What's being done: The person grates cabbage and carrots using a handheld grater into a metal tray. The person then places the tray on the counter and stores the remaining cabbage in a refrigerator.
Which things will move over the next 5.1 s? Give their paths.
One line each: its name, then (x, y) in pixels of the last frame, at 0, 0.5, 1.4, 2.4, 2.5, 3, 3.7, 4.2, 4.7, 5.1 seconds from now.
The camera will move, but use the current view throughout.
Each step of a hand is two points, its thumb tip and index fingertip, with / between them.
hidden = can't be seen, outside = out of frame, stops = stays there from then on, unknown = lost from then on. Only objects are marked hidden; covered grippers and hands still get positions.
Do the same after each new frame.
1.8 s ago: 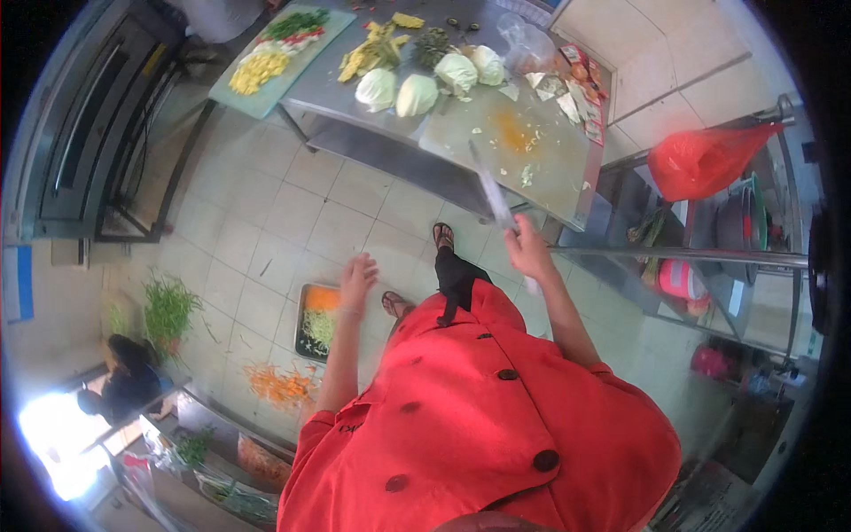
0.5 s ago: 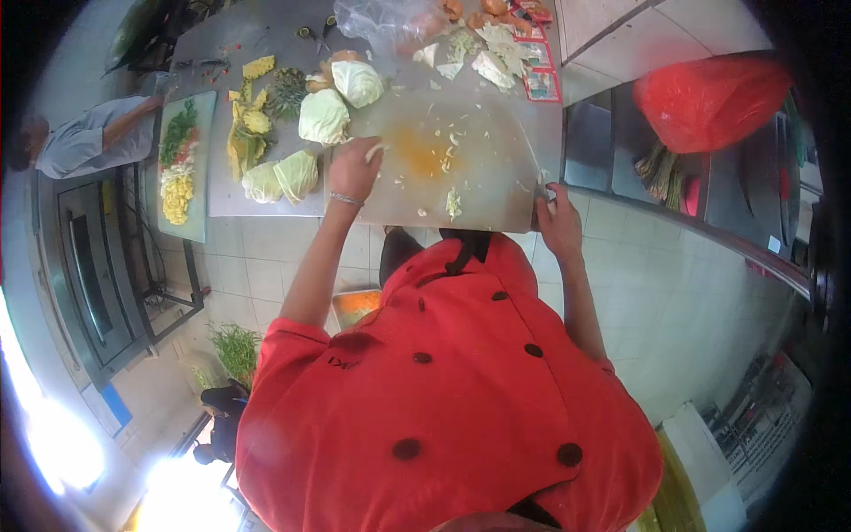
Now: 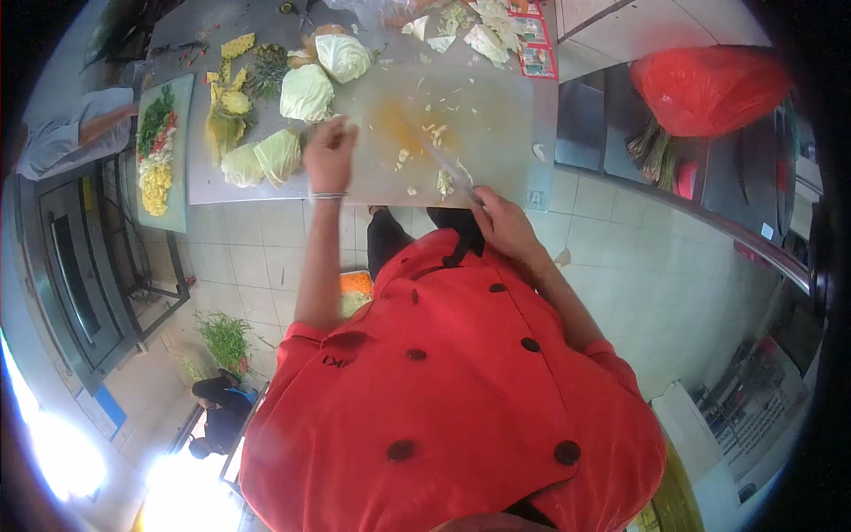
white-handled kitchen knife: (451, 168) (464, 139) (466, 165) (453, 170) (451, 168) (440, 165) (433, 163) (433, 163) (421, 179) (479, 129)
small cabbage scrap: (403, 157) (427, 145) hidden hidden hidden hidden hidden hidden hidden hidden
left hand: (354, 132)/(346, 121) (412, 144)/(411, 132) (434, 161)/(439, 153) (425, 160)/(429, 153) (425, 160)/(430, 153) (422, 159)/(424, 154) (419, 160)/(421, 154) (419, 162)/(419, 153) (364, 67)/(350, 30) (344, 78)/(359, 35)
right hand: (476, 210)/(475, 194) (491, 177)/(490, 163) (496, 203)/(495, 191) (477, 203)/(481, 195) (474, 202)/(478, 195) (468, 208)/(472, 199) (461, 206)/(463, 199) (458, 206)/(460, 199) (460, 209)/(462, 200) (492, 184)/(501, 165)

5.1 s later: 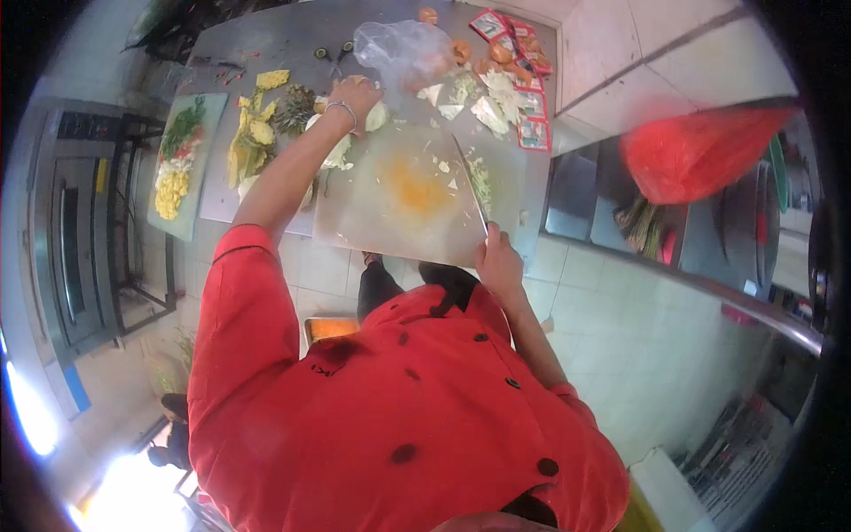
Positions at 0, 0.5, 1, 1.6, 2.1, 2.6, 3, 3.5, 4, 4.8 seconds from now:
white-handled kitchen knife: (473, 194) (507, 204) (549, 219) stops
pale cabbage wedge: (372, 114) (396, 188) (444, 202) (346, 320) (346, 385) (353, 319) (258, 353) (300, 394) (320, 370) (307, 392)
left hand: (359, 131)/(378, 93) (404, 217)/(387, 156) (360, 159)/(333, 132) (351, 339)/(331, 319) (413, 411)/(418, 411) (378, 416)/(383, 405) (393, 425)/(402, 427) (347, 455)/(350, 452) (281, 467)/(283, 459) (192, 511)/(190, 513)
right hand: (480, 246)/(490, 229) (415, 231)/(416, 169) (462, 193)/(436, 198) (359, 338)/(341, 300) (342, 385)/(344, 379) (336, 318)/(346, 314) (252, 361)/(255, 349) (290, 400)/(294, 383) (313, 375)/(317, 361) (302, 394)/(307, 378)

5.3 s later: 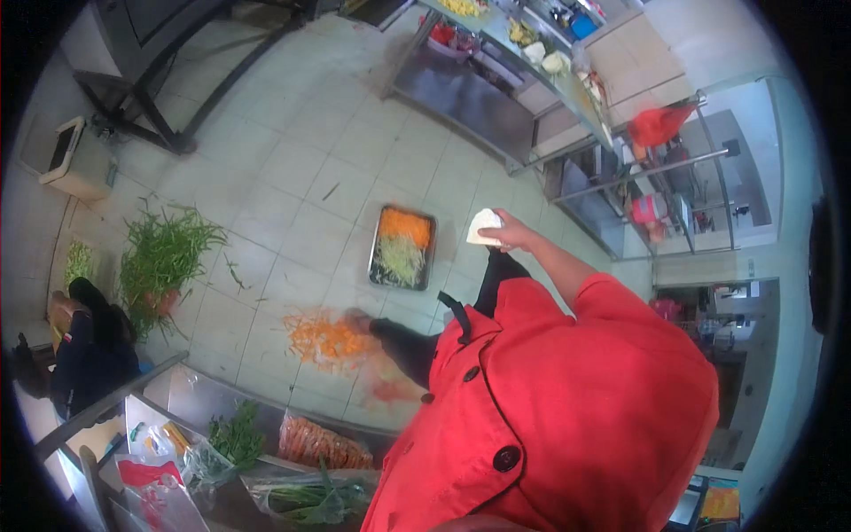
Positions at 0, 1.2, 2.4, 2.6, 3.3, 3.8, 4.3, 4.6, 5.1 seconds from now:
pale cabbage wedge: (484, 227) (414, 209) (580, 149) (601, 140) (597, 128) (600, 125) (601, 130) stops
metal tray of shredded vegetables: (402, 247) (402, 247) (555, 134) (575, 114) (577, 105) (583, 99) (579, 100) (574, 102) (571, 103)
wooden handheld grater: hidden (376, 329) (499, 71) (546, 48) (554, 43) (553, 43) (529, 26) (531, 43) (537, 51)
right hand: (476, 231)/(487, 212) (414, 208)/(410, 207) (589, 146)/(576, 144) (610, 139)/(598, 136) (606, 126)/(596, 126) (609, 125)/(598, 121) (609, 131)/(598, 126) (608, 134)/(596, 130) (608, 135)/(596, 135)

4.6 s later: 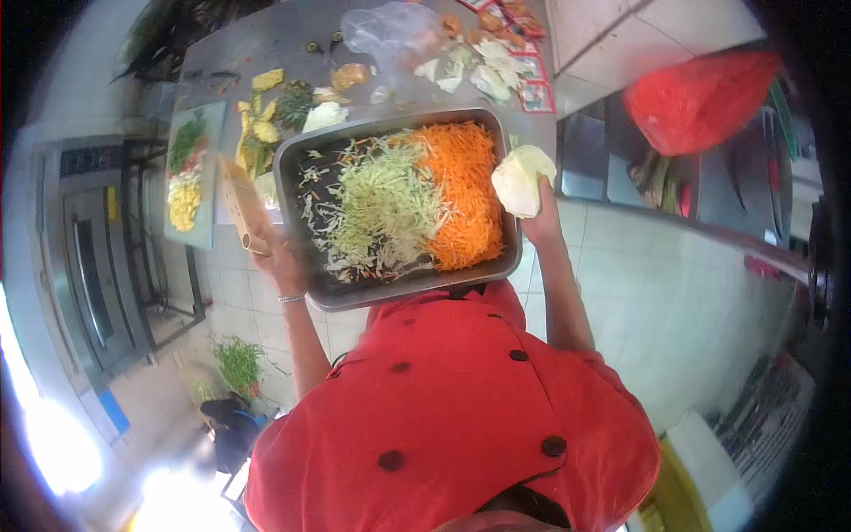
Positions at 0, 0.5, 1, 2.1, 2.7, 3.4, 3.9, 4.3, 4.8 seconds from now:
pale cabbage wedge: (521, 181) (516, 196) (526, 203) (518, 149) (444, 232) (411, 235) (407, 244) (424, 221) (420, 222)
wooden handheld grater: (242, 203) (272, 165) (286, 172) (283, 156) (327, 279) (359, 271) stops
left hand: (273, 227)/(266, 223) (287, 213)/(285, 209) (294, 220)/(295, 211) (304, 203)/(298, 186) (316, 308)/(307, 278) (354, 289)/(351, 255) (357, 304)/(365, 268) (360, 300)/(356, 258) (360, 300)/(355, 253)
right hand: (543, 177)/(520, 164) (538, 188)/(519, 180) (545, 192)/(526, 191) (535, 144)/(522, 132) (445, 246)/(458, 201) (402, 227)/(416, 204) (401, 241)/(415, 220) (414, 226)/(431, 203) (409, 224)/(426, 204)

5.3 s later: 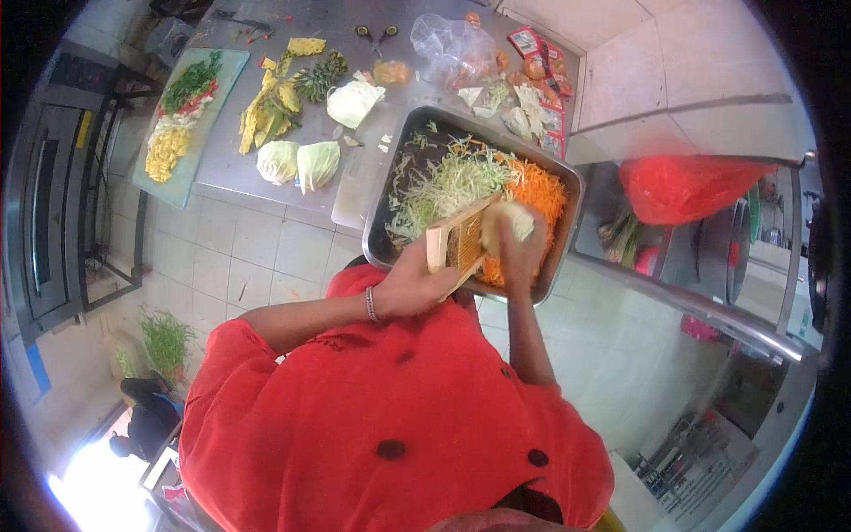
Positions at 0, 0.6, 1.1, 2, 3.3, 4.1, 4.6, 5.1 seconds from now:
pale cabbage wedge: (508, 226) (509, 221) (517, 217) (508, 229) (536, 201) (507, 198) (527, 185) (522, 205)
wooden handheld grater: (460, 241) (468, 230) (474, 226) (475, 229) (465, 196) (458, 191) (487, 189) (480, 213)
left hand: (457, 267)/(469, 221) (466, 264)/(469, 215) (471, 266)/(474, 208) (473, 267)/(471, 208) (453, 237)/(460, 196) (450, 211)/(457, 179) (478, 242)/(478, 184) (479, 257)/(481, 204)
right hand: (502, 214)/(522, 203) (501, 216)/(516, 204) (510, 209)/(522, 197) (501, 221)/(513, 205) (568, 191)/(553, 179) (503, 226)/(511, 179) (524, 173)/(530, 169) (517, 186)/(522, 183)

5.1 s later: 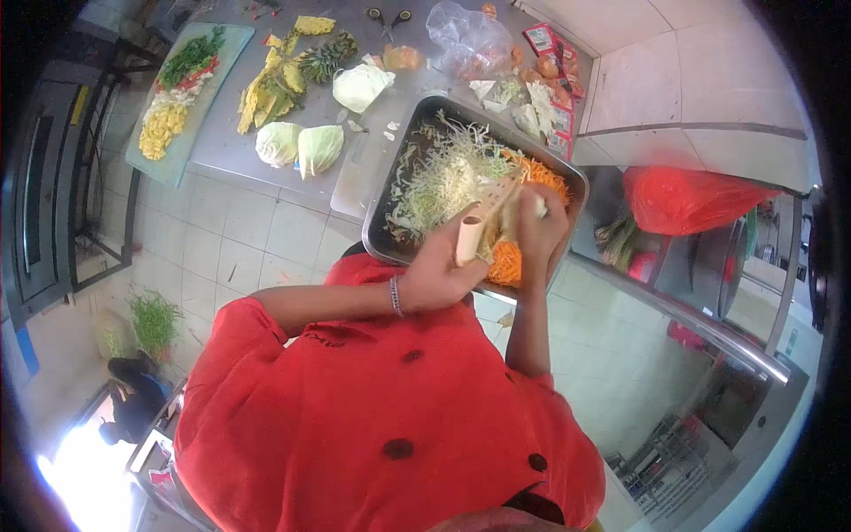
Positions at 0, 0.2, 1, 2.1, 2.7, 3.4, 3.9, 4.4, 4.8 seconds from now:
pale cabbage wedge: (527, 209) (513, 222) (510, 223) (513, 216) (510, 200) (500, 180) (510, 169) hidden hidden
wooden handheld grater: (487, 217) (482, 214) (483, 214) (483, 208) (484, 209) (456, 186) (487, 175) (501, 190) (507, 196)
left hand: (482, 262)/(488, 207) (482, 257)/(486, 204) (480, 259)/(481, 208) (483, 252)/(482, 199) (483, 255)/(484, 200) (449, 209)/(461, 178) (486, 223)/(472, 166) (496, 253)/(492, 193) (501, 263)/(500, 202)
right hand: (524, 189)/(528, 186) (514, 203)/(516, 199) (512, 201)/(516, 208) (515, 189)/(520, 197) (523, 185)/(524, 198) (490, 184)/(512, 155) (502, 162)/(518, 149) (518, 173)/(513, 168) (522, 178)/(519, 169)

